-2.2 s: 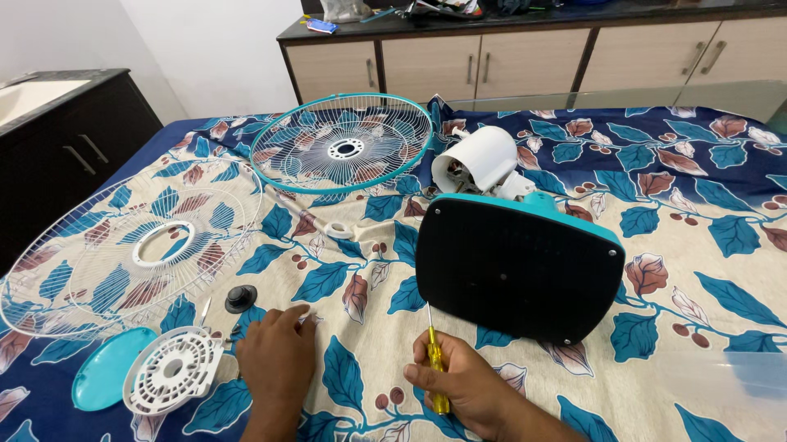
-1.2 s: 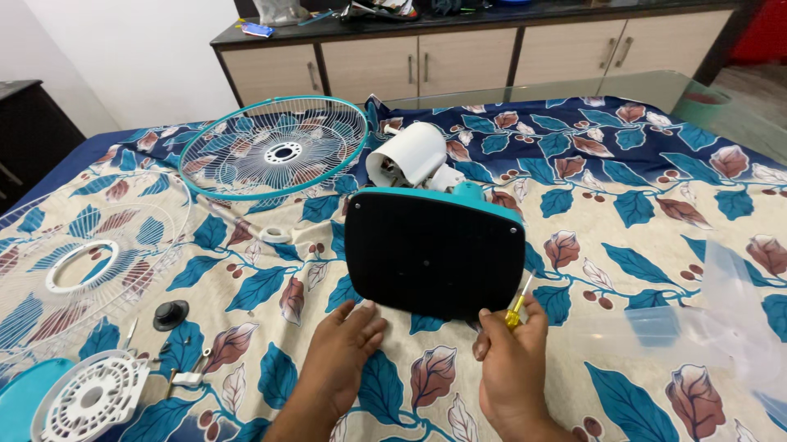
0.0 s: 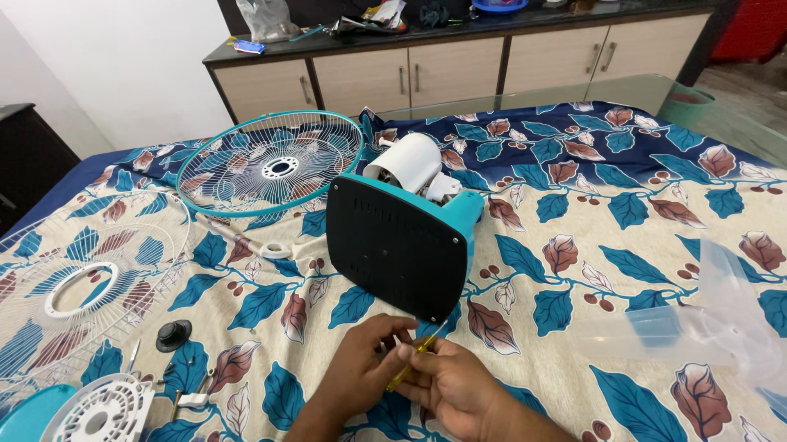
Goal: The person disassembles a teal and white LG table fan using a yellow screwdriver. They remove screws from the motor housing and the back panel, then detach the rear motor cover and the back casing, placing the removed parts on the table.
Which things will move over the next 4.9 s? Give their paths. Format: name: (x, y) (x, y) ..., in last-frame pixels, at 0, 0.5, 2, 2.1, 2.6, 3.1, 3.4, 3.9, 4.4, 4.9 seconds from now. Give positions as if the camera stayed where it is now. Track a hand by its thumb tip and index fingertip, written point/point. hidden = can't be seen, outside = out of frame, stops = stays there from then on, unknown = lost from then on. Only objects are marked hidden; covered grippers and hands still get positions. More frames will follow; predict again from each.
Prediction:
yellow screwdriver: (414, 360) (380, 348) (388, 346) (387, 346) (394, 346) (408, 348) (413, 350) stops
small silver screw: (433, 319) (433, 319) (433, 319) (433, 319) (418, 314) (428, 319) (431, 323) stops
left hand: (409, 346)/(413, 326) (378, 356)/(379, 340) (388, 357)/(386, 341) (387, 357)/(383, 340) (396, 359)/(389, 345) (406, 365)/(404, 350) (405, 355)/(394, 348) (415, 353)/(404, 373) (417, 350)/(411, 360) (409, 339)/(409, 338)
right hand: (411, 344)/(401, 350) (465, 316)/(489, 304) (440, 310)/(448, 282) (441, 309)/(451, 282) (449, 301)/(451, 285) (448, 304)/(450, 288) stops

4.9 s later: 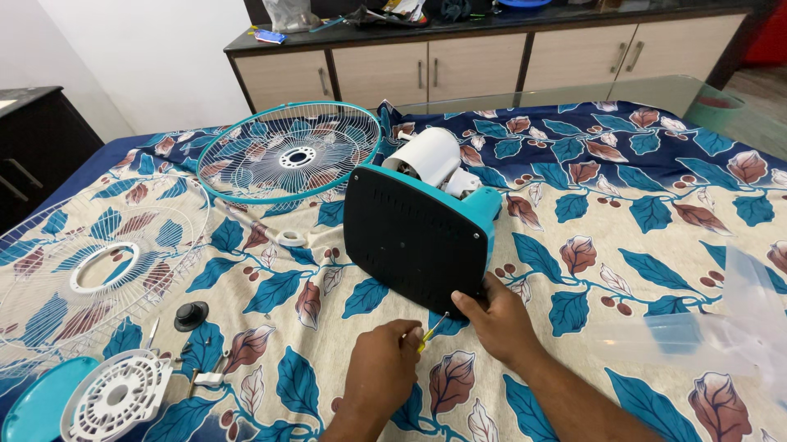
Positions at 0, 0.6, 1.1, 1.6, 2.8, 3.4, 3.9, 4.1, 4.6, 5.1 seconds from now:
yellow screwdriver: (424, 340) (428, 339) (424, 341) (422, 332) (424, 324) (436, 324) (431, 317) (418, 315) (304, 320) (237, 331)
left hand: (417, 331)/(417, 331) (426, 336)/(422, 345) (435, 341)/(424, 339) (424, 339)/(419, 335) (437, 330)/(424, 320) (446, 326)/(439, 312) (440, 317)/(430, 310) (433, 306)/(426, 309) (321, 311)/(309, 304) (239, 326)/(237, 319)
right hand: (456, 295)/(464, 289) (458, 295)/(464, 287) (458, 296)/(465, 287) (458, 294)/(465, 286) (466, 288)/(459, 284) (470, 283)/(457, 285) (470, 282)/(456, 282) (471, 285)/(468, 267) (387, 408)/(399, 398) (267, 375)/(266, 361)

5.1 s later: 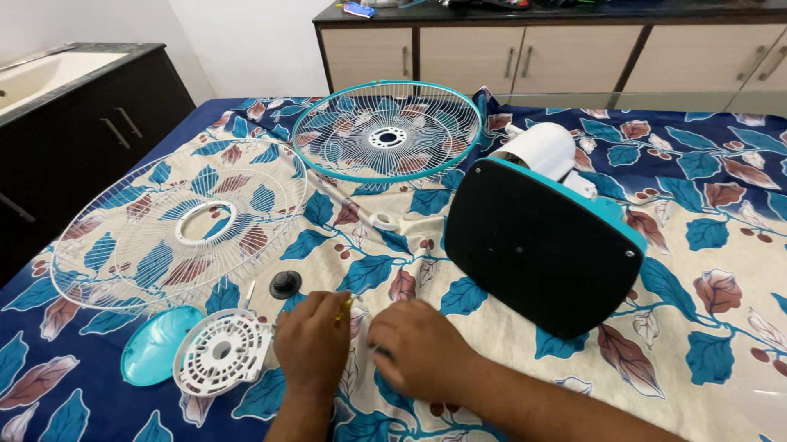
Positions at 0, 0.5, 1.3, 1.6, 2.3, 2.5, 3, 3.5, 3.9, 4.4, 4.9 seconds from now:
yellow screwdriver: (344, 309) (335, 300) (331, 305) (340, 326) (485, 348) (534, 318) (558, 280) (558, 281) (574, 282) (582, 293) (580, 293)
teal fan body with black base and white motor: (541, 233) (541, 233) (541, 233) (541, 233) (541, 233) (541, 233) (556, 229) stops
left hand: (347, 305)/(345, 297) (345, 306)/(336, 286) (339, 299)/(332, 287) (356, 306)/(341, 315) (493, 351)/(486, 328) (519, 332)/(511, 309) (539, 299)/(528, 278) (538, 299)/(530, 277) (555, 303)/(549, 280) (571, 304)/(545, 322) (550, 293)/(567, 343)
right hand: (377, 361)/(375, 347) (373, 323)/(371, 291) (390, 295)/(389, 290) (400, 313)/(401, 297) (509, 343)/(503, 336) (573, 321)/(564, 316) (631, 277)/(643, 246) (632, 277)/(639, 248) (636, 278)/(640, 249) (641, 281)/(646, 253) (609, 306)/(617, 296)

